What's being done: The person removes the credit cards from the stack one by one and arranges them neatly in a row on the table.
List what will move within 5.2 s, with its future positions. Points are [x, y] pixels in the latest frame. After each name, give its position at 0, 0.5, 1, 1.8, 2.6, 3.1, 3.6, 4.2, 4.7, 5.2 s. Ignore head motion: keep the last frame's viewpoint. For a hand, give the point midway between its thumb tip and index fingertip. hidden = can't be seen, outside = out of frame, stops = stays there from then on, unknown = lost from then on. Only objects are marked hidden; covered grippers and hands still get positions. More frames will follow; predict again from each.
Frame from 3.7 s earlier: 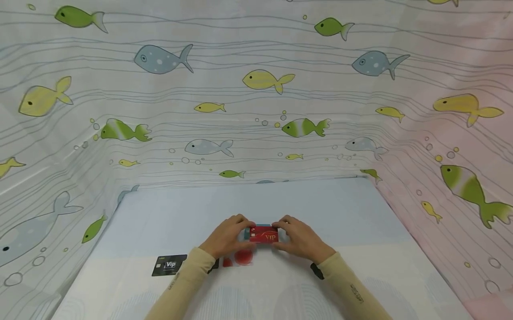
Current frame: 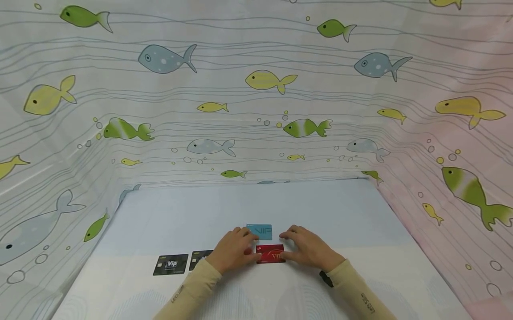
blue VIP card: [259, 231] [259, 231] [259, 231] [259, 231] [258, 232] [259, 231] [259, 231] [263, 234] [269, 236] [276, 238]
left hand: [254, 249] [246, 238] [245, 233] [246, 233] [246, 233] [246, 231] [248, 231] [251, 236] [256, 239] [263, 241]
right hand: [276, 249] [278, 245] [275, 240] [264, 233] [261, 233] [262, 233] [263, 233] [266, 236] [272, 239] [279, 241]

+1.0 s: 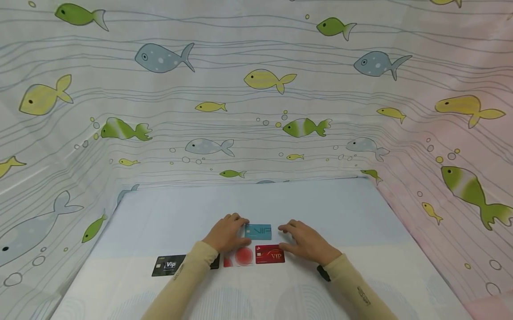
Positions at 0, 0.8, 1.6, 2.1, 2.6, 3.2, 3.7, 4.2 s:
blue VIP card: [258, 232] [258, 231] [258, 232] [258, 230] [259, 230] [262, 234] [268, 236] [274, 239]
left hand: [244, 233] [245, 233] [245, 233] [246, 231] [247, 231] [250, 237] [255, 239] [263, 241]
right hand: [274, 240] [263, 233] [261, 233] [261, 233] [262, 233] [265, 236] [272, 239] [279, 241]

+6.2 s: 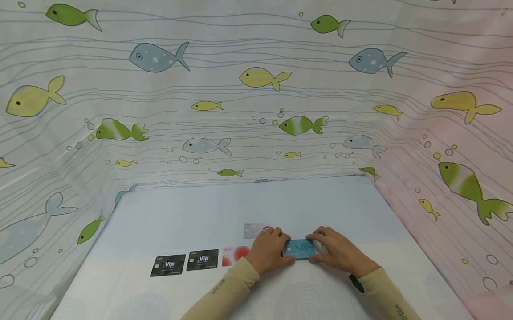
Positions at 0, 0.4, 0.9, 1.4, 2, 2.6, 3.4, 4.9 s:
left hand: [287, 250] [286, 251] [286, 251] [286, 251] [286, 251] [287, 251] [266, 232] [244, 231]
right hand: [304, 250] [304, 251] [303, 251] [303, 251] [304, 251] [304, 251] [301, 243] [265, 230]

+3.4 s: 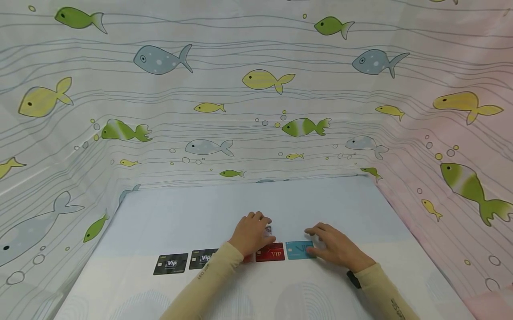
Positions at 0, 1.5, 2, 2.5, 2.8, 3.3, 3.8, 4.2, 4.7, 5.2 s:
pale lilac patterned card: [268, 229] [268, 229] [256, 229] [257, 228] [256, 228] [257, 228] [257, 226] [260, 227] [264, 230] [276, 233]
left hand: [268, 232] [245, 231] [245, 230] [245, 231] [245, 231] [245, 231] [246, 229] [250, 231] [255, 234] [267, 237]
right hand: [302, 243] [267, 230] [263, 231] [262, 233] [262, 233] [262, 233] [263, 231] [267, 232] [272, 234] [284, 236]

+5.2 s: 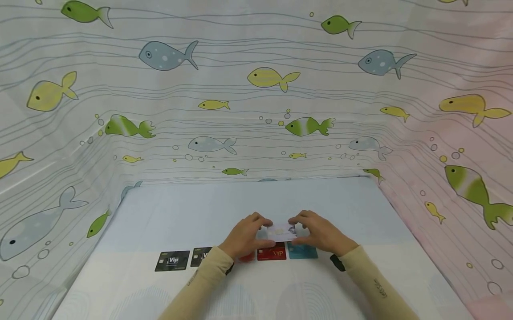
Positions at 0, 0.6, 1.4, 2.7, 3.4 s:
pale lilac patterned card: [281, 232] [296, 237] [320, 241] [332, 247] [331, 247]
left hand: [269, 236] [285, 241] [308, 244] [318, 250] [318, 250]
right hand: [287, 235] [301, 240] [325, 245] [335, 250] [335, 250]

